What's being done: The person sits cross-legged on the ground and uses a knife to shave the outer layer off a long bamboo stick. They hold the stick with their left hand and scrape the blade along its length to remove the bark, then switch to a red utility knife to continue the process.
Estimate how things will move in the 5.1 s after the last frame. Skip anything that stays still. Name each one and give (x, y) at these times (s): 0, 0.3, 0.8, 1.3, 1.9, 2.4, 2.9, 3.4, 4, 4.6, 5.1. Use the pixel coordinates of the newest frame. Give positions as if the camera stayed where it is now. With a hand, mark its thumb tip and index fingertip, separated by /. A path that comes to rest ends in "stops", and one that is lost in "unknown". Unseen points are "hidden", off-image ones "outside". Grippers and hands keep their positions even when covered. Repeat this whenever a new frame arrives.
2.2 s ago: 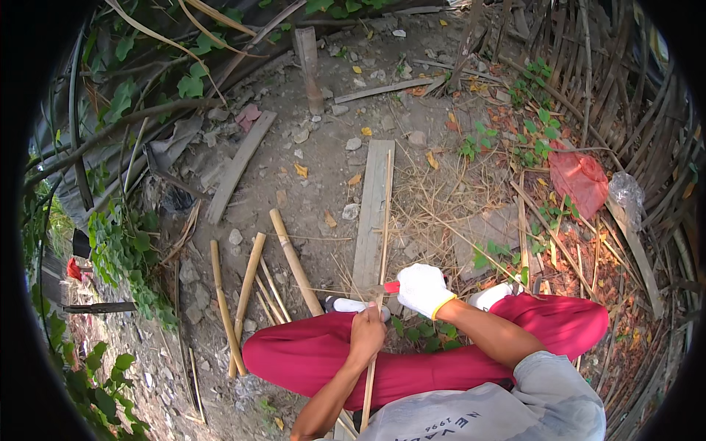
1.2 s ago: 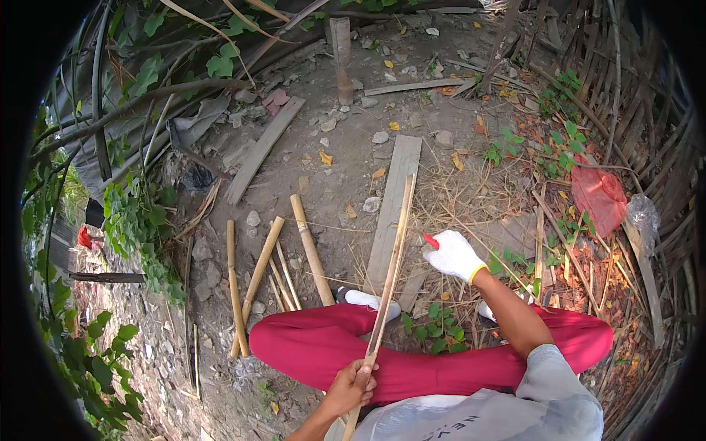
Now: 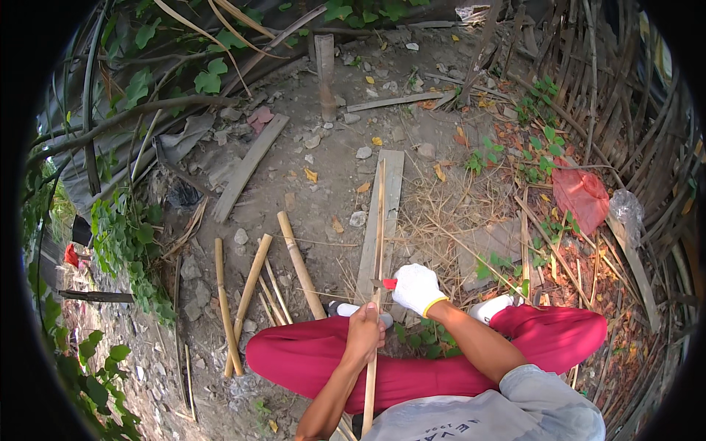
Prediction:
long split bamboo strip: (377, 295) (374, 292) (401, 323) (372, 334) (391, 349) (363, 301) (388, 302) (389, 327) (379, 330) (393, 293) (394, 294)
red utility knife: (389, 283) (385, 278) (435, 238) (396, 239) (433, 224) (419, 276) (400, 285) (409, 256) (445, 242) (416, 288) (407, 284)
left hand: (372, 304)/(381, 312) (370, 299)/(379, 306) (394, 329)/(400, 342) (361, 362)/(369, 373) (354, 406)/(361, 413) (357, 329)/(370, 338) (381, 309)/(389, 321) (384, 346)/(390, 358) (363, 369)/(374, 381) (383, 315)/(393, 327) (386, 302)/(394, 318)
right hand: (400, 287)/(404, 285) (397, 282)/(401, 280) (445, 243)/(448, 243) (405, 242)/(409, 242) (438, 230)/(441, 229) (414, 285)/(421, 284) (411, 289)/(415, 288) (421, 256)/(425, 254) (444, 256)/(450, 256) (417, 292)/(424, 294) (417, 290)/(420, 288)

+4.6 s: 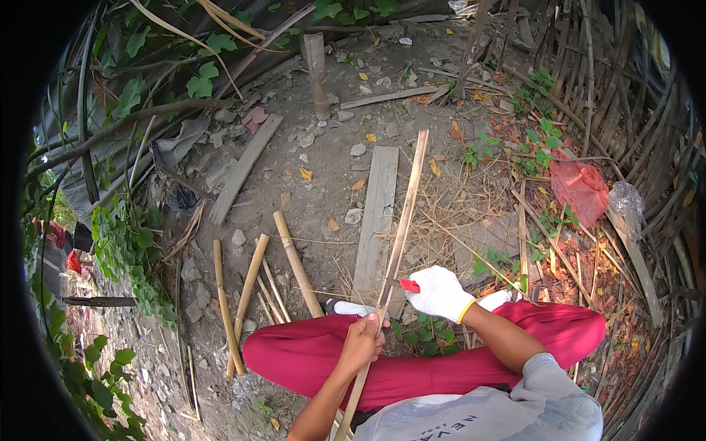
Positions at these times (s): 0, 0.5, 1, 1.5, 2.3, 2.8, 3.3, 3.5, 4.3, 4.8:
long split bamboo strip: (386, 291) (387, 292) (388, 301) (391, 330) (379, 297) (392, 298) (378, 310) (374, 317) (375, 343) (369, 344)
red utility knife: (409, 286) (401, 281) (403, 260) (425, 225) (424, 265) (403, 288) (395, 270) (390, 267) (405, 244) (455, 227)
left hand: (376, 313)/(387, 325) (379, 300)/(387, 316) (382, 306)/(389, 321) (379, 353)/(384, 370) (365, 335)/(375, 351) (383, 310)/(392, 326) (372, 324)/(378, 340) (368, 329)/(374, 344) (360, 375)/(366, 391) (337, 404)/(348, 416)
right hand: (411, 290)/(418, 291) (411, 287)/(415, 285) (412, 266)/(414, 264) (437, 229)/(441, 229) (416, 275)/(427, 273) (416, 290)/(420, 289) (407, 274)/(410, 275) (401, 272)/(405, 272) (417, 247)/(421, 247) (458, 238)/(462, 236)

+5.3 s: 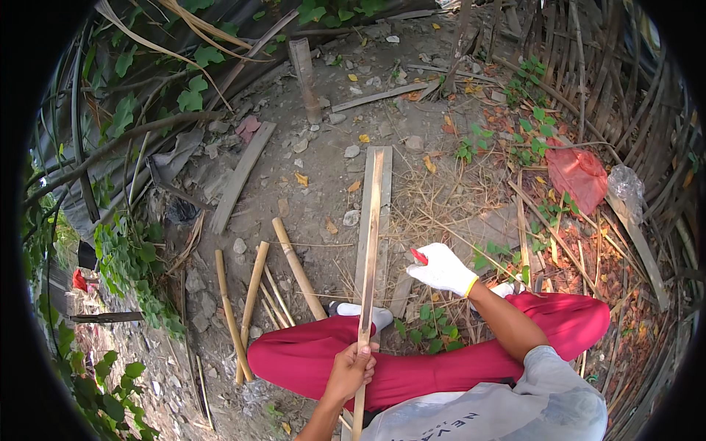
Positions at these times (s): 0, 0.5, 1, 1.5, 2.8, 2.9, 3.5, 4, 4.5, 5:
long split bamboo strip: (367, 304) (375, 294) (380, 302) (385, 339) (348, 331) (351, 325) (376, 296) (388, 326) (339, 328) (375, 298)
red utility knife: (420, 257) (403, 283) (392, 287) (413, 244) (455, 230) (449, 236) (389, 284) (418, 241) (453, 241) (417, 259)
left hand: (367, 345)/(378, 348) (376, 326)/(379, 326) (385, 321)/(381, 330) (386, 366)/(382, 374) (347, 379)/(350, 388) (352, 366)/(356, 377) (380, 310)/(375, 317) (388, 343)/(381, 349) (345, 371)/(339, 379) (364, 340)/(374, 350)
right hand: (411, 270)/(425, 270) (397, 289)/(413, 287) (407, 283)/(410, 282) (425, 243)/(428, 243) (455, 240)/(461, 240) (446, 248)/(454, 249) (403, 290)/(405, 290) (428, 247)/(430, 247) (461, 247)/(463, 244) (402, 270)/(421, 269)

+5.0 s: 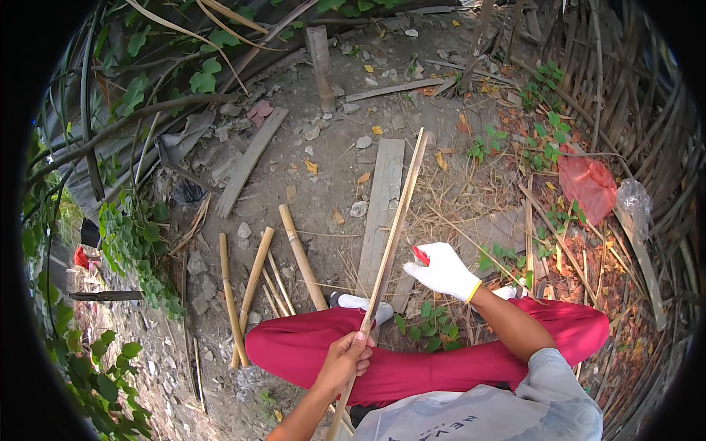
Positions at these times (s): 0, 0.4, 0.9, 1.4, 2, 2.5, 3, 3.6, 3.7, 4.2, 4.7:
long split bamboo strip: (377, 292) (371, 290) (372, 296) (392, 338) (375, 303) (370, 308) (383, 296) (395, 317) (399, 331) (369, 322) (378, 296)
red utility knife: (421, 256) (398, 287) (388, 286) (439, 228) (425, 255) (436, 256) (406, 277) (419, 247) (435, 234) (429, 246) (392, 279)
left hand: (363, 334)/(372, 344) (368, 310)/(378, 324) (364, 303)/(377, 320) (375, 361)/(380, 381) (367, 334)/(378, 346) (365, 325)/(378, 336) (372, 311)/(389, 321) (399, 342)/(392, 348) (400, 363)/(392, 367) (367, 355)/(367, 362) (383, 314)/(378, 324)
right hand: (406, 266)/(426, 266) (396, 294)/(405, 295) (398, 290)/(404, 288) (447, 236)/(451, 235) (438, 260)/(439, 258) (448, 259)/(450, 259) (399, 285)/(416, 282) (428, 252)/(432, 254) (445, 238)/(448, 238) (421, 263)/(437, 262) (406, 282)/(409, 280)

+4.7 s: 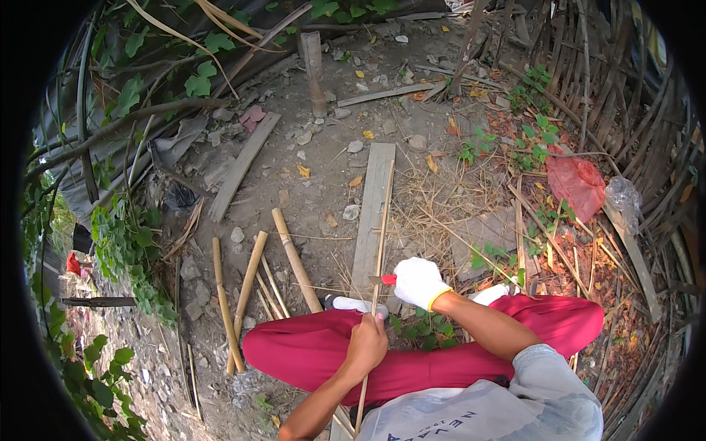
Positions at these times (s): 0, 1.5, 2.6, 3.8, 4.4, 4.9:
long split bamboo strip: (375, 295) (367, 347) (379, 295) (363, 335) (375, 297) (367, 308)
red utility knife: (388, 279) (456, 230) (397, 287) (459, 230) (390, 284) (378, 282)
left hand: (381, 314)/(376, 324) (357, 402)/(355, 406) (371, 307)/(376, 326) (343, 379)/(352, 399) (369, 322)/(376, 336) (365, 332)/(374, 347)
right hand: (403, 282)/(406, 280) (463, 236)/(466, 235) (407, 291)/(411, 288) (461, 242)/(466, 241) (400, 288)/(403, 287) (393, 279)/(396, 280)

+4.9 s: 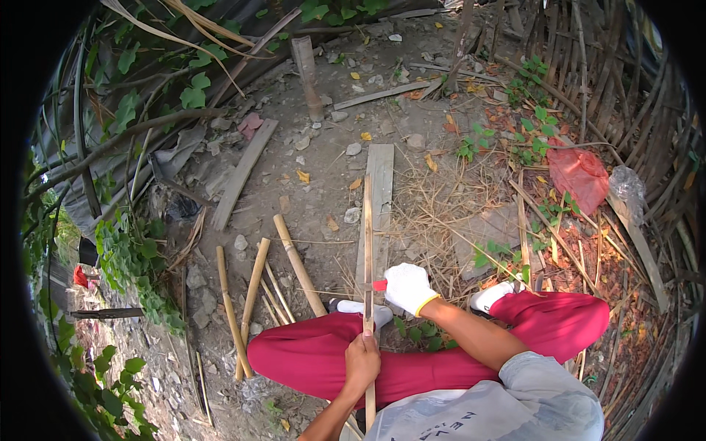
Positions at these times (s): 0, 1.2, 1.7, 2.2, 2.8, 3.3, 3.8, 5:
long split bamboo strip: (368, 311) (347, 342) (348, 333) (368, 324) (388, 352) (361, 334) (368, 333) (368, 307)
red utility knife: (379, 284) (453, 237) (450, 197) (390, 287) (418, 242) (449, 244) (439, 240) (412, 272)
left hand: (367, 334)/(377, 349) (340, 387)/(350, 401) (342, 377)/(349, 395) (357, 361)/(366, 379) (371, 398)/(375, 415) (348, 378)/(356, 397) (347, 378)/(357, 395) (367, 347)/(375, 357)
right hand: (394, 281)/(397, 281) (461, 239)/(463, 236) (459, 206)/(462, 202) (400, 291)/(401, 289) (434, 245)/(437, 245) (447, 256)/(456, 255) (426, 251)/(444, 252) (404, 281)/(420, 278)

